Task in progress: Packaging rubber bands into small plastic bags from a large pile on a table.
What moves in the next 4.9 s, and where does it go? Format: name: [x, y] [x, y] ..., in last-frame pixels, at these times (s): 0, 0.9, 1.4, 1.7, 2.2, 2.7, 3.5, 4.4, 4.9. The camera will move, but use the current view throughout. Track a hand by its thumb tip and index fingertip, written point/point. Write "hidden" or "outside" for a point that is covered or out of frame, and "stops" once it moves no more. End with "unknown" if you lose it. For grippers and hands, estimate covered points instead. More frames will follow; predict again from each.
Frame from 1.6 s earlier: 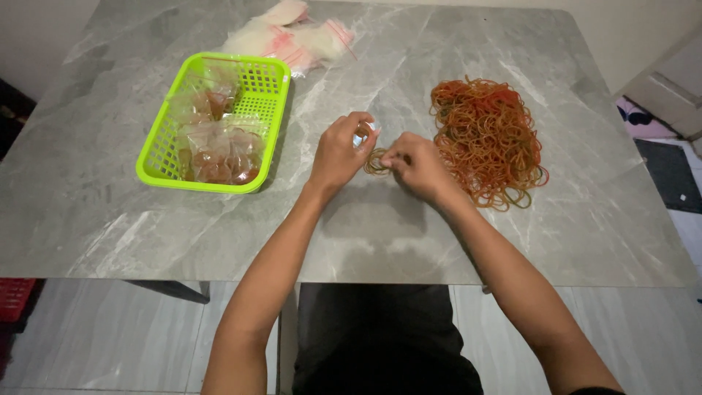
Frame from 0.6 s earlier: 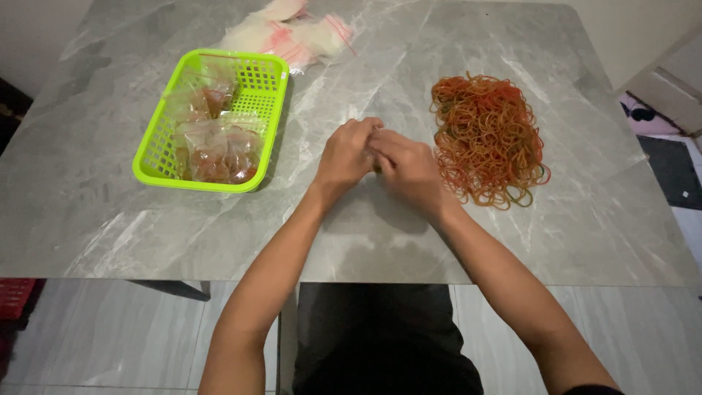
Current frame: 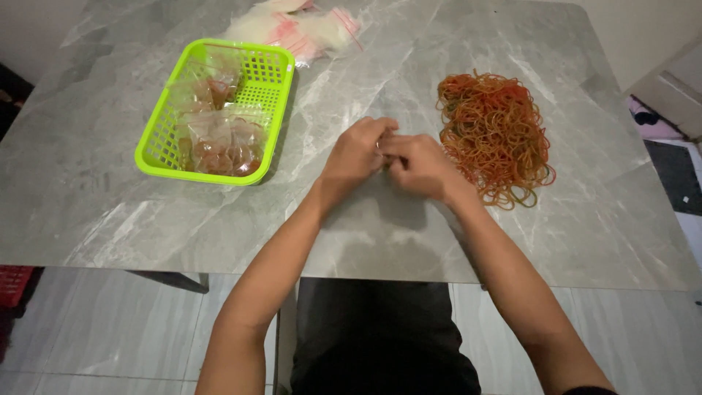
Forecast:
small clear plastic bag: [380, 146] [365, 127] [364, 127] [365, 126] [371, 131] [379, 146] [369, 130] [371, 133] [374, 138]
orange-brown rubber band: hidden [381, 154] [385, 147] [382, 153] [386, 129] hidden hidden hidden hidden
orange rubber band: hidden hidden hidden hidden hidden hidden [383, 156] [399, 118] hidden
left hand: [383, 147]/[393, 125] [380, 126]/[374, 113] [379, 128]/[375, 114] [378, 127]/[375, 114] [381, 133]/[379, 118] [385, 143]/[396, 124] [377, 132]/[378, 115] [379, 134]/[381, 116] [374, 145]/[382, 120]
right hand: [395, 164]/[382, 163] [388, 158]/[386, 158] [395, 139]/[393, 140] [398, 137]/[395, 141] [397, 124]/[397, 126] [383, 168]/[381, 171] [396, 157]/[393, 157] [398, 130]/[397, 130] [379, 156]/[364, 145]

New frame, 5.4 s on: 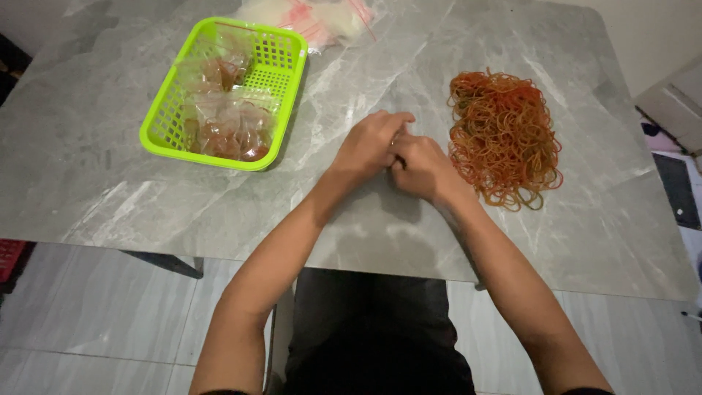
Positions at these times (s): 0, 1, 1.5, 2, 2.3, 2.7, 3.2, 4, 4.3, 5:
small clear plastic bag: [396, 138] [382, 123] [382, 122] [388, 129] [389, 132] [390, 138] [392, 144] [379, 124] [381, 124] [390, 133]
yellowish rubber band: hidden [391, 151] [406, 140] hidden hidden hidden hidden hidden hidden hidden
dark green rubber band: [387, 158] [387, 158] [387, 158] [387, 158] [387, 158] hidden hidden [385, 157] [387, 154] [417, 116]
left hand: [397, 143]/[413, 117] [392, 125]/[392, 106] [390, 126]/[392, 107] [388, 138]/[398, 114] [392, 137]/[401, 118] [399, 144]/[407, 119] [394, 143]/[407, 117] [387, 124]/[388, 106] [389, 126]/[391, 107] [394, 135]/[399, 114]
right hand: [394, 165]/[392, 167] [396, 160]/[399, 161] [414, 137]/[410, 139] [390, 138]/[389, 136] [389, 143]/[385, 140] [396, 169]/[393, 168] [402, 158]/[383, 155] [390, 169]/[390, 164] [387, 171]/[392, 170] [410, 126]/[407, 125]

